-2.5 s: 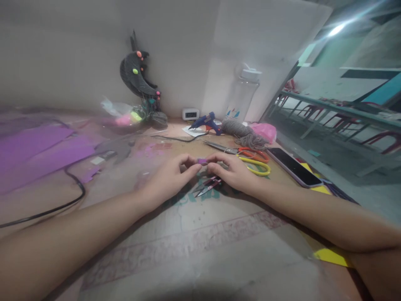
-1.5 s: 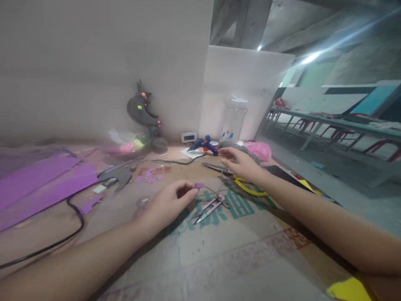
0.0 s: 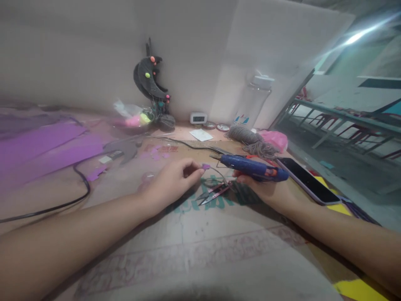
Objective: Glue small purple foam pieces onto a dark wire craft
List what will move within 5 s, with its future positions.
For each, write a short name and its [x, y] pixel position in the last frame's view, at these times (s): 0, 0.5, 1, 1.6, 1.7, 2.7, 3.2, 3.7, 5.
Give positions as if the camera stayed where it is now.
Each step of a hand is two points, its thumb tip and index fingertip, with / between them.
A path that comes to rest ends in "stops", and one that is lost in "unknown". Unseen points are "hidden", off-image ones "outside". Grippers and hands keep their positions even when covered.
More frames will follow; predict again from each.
blue hot glue gun: [252, 167] [245, 174] [244, 175] [244, 176] [244, 176] [244, 176] [239, 178] [260, 140] [215, 129]
right hand: [238, 173]/[238, 176] [234, 183]/[236, 181] [234, 181]/[241, 184] [233, 183]/[242, 184] [233, 183]/[243, 184] [234, 183]/[243, 186] [232, 185]/[239, 185] [250, 145]/[244, 154] [208, 174]/[215, 170]

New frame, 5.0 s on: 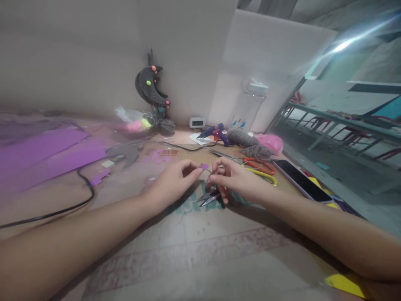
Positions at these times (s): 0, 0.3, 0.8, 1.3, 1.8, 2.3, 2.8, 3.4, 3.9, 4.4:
small purple foam piece with dark strand: [205, 167] [205, 169] [208, 175] [210, 177] [208, 177] [210, 175] [209, 176] [207, 176] [206, 169] [207, 170]
left hand: [203, 170]/[202, 176] [204, 171]/[202, 178] [207, 177]/[204, 186] [207, 179]/[205, 188] [207, 180]/[207, 185] [209, 178]/[210, 183] [206, 172]/[205, 181] [208, 179]/[207, 185] [207, 172]/[206, 175] [206, 169]/[205, 175]
right hand: [208, 176]/[215, 172] [215, 170]/[214, 169] [211, 172]/[212, 174] [210, 172]/[212, 177] [208, 174]/[210, 178] [210, 172]/[211, 175] [210, 172]/[211, 176] [209, 173]/[209, 177] [209, 171]/[207, 173] [209, 171]/[210, 174]

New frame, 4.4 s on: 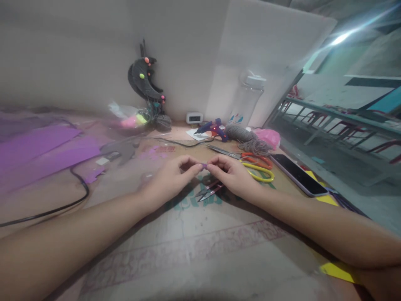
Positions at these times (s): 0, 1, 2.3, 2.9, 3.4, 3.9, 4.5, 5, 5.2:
blue hot glue gun: [211, 128] [211, 128] [213, 127] [223, 123] [246, 153] [241, 155] [233, 163] [233, 168] [236, 167]
small purple foam piece with dark strand: [204, 166] [205, 167] [202, 163] [200, 160] [199, 159] [201, 161] stops
left hand: [203, 165]/[202, 171] [205, 168]/[204, 169] [201, 163]/[199, 167] [201, 160]/[198, 167] [200, 159]/[196, 166] [202, 162]/[198, 166] [206, 165]/[202, 169] stops
right hand: [206, 166]/[207, 170] [205, 168]/[206, 171] [218, 138]/[219, 127] [219, 133]/[221, 135] [234, 160]/[235, 163] [226, 167]/[222, 165] [221, 178]/[214, 177] [221, 181]/[217, 174] [223, 179]/[217, 171]

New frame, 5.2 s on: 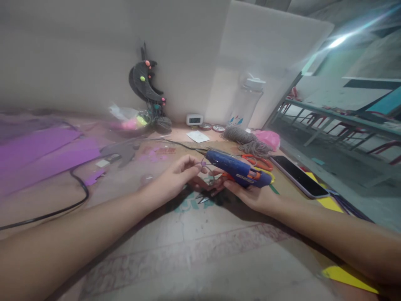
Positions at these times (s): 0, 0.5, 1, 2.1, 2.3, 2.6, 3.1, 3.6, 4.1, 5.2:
blue hot glue gun: [237, 169] [238, 159] [241, 167] [234, 172] stops
small purple foam piece with dark strand: [203, 165] [204, 167] [198, 159] stops
left hand: [207, 166]/[202, 169] [207, 168]/[203, 173] [199, 158]/[196, 164] stops
right hand: [223, 181]/[218, 173] [224, 170]/[221, 165] [230, 175]/[229, 173] [226, 180]/[232, 178] [225, 180]/[233, 178] [226, 180]/[233, 178] [226, 179]/[234, 179] [226, 179]/[234, 179] [226, 180]/[234, 179] [228, 177]/[234, 177]

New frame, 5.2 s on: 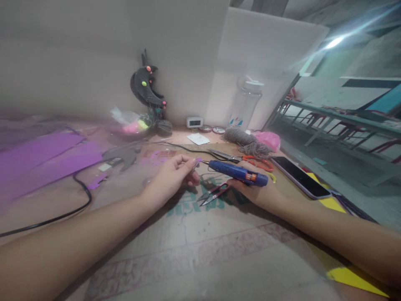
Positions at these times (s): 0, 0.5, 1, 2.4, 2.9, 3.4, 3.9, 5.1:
blue hot glue gun: [237, 172] [237, 172] [237, 172] [213, 125] [211, 131] stops
small purple foam piece with dark strand: [198, 161] [198, 161] [199, 161] [202, 166] [200, 163] [202, 164] [208, 160] [206, 169]
left hand: [200, 160]/[195, 166] [201, 160]/[196, 166] [201, 161]/[197, 167] [201, 165]/[200, 167] [203, 164]/[200, 166] [206, 165]/[201, 167] [206, 176]/[205, 165] [205, 173]/[203, 170]
right hand: [229, 178]/[235, 179] [229, 178]/[236, 178] [228, 177]/[236, 178] [211, 133]/[212, 129] [219, 140]/[216, 138] [205, 167]/[202, 168] [212, 161]/[213, 163] [210, 165]/[212, 168]

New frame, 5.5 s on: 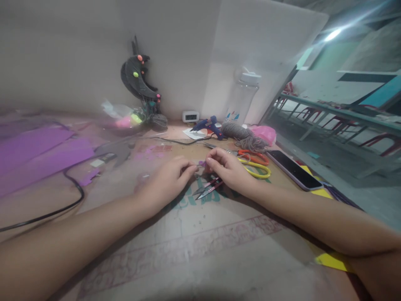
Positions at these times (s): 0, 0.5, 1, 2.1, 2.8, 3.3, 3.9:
left hand: [198, 167]/[195, 178] [198, 165]/[195, 169] [198, 164]/[195, 169] [198, 166]/[201, 172] stops
right hand: [206, 160]/[209, 163] [204, 164]/[206, 166] [202, 165]/[205, 168] [205, 162]/[207, 166] [202, 170]/[203, 166] [200, 171]/[204, 167] [208, 159]/[209, 163]

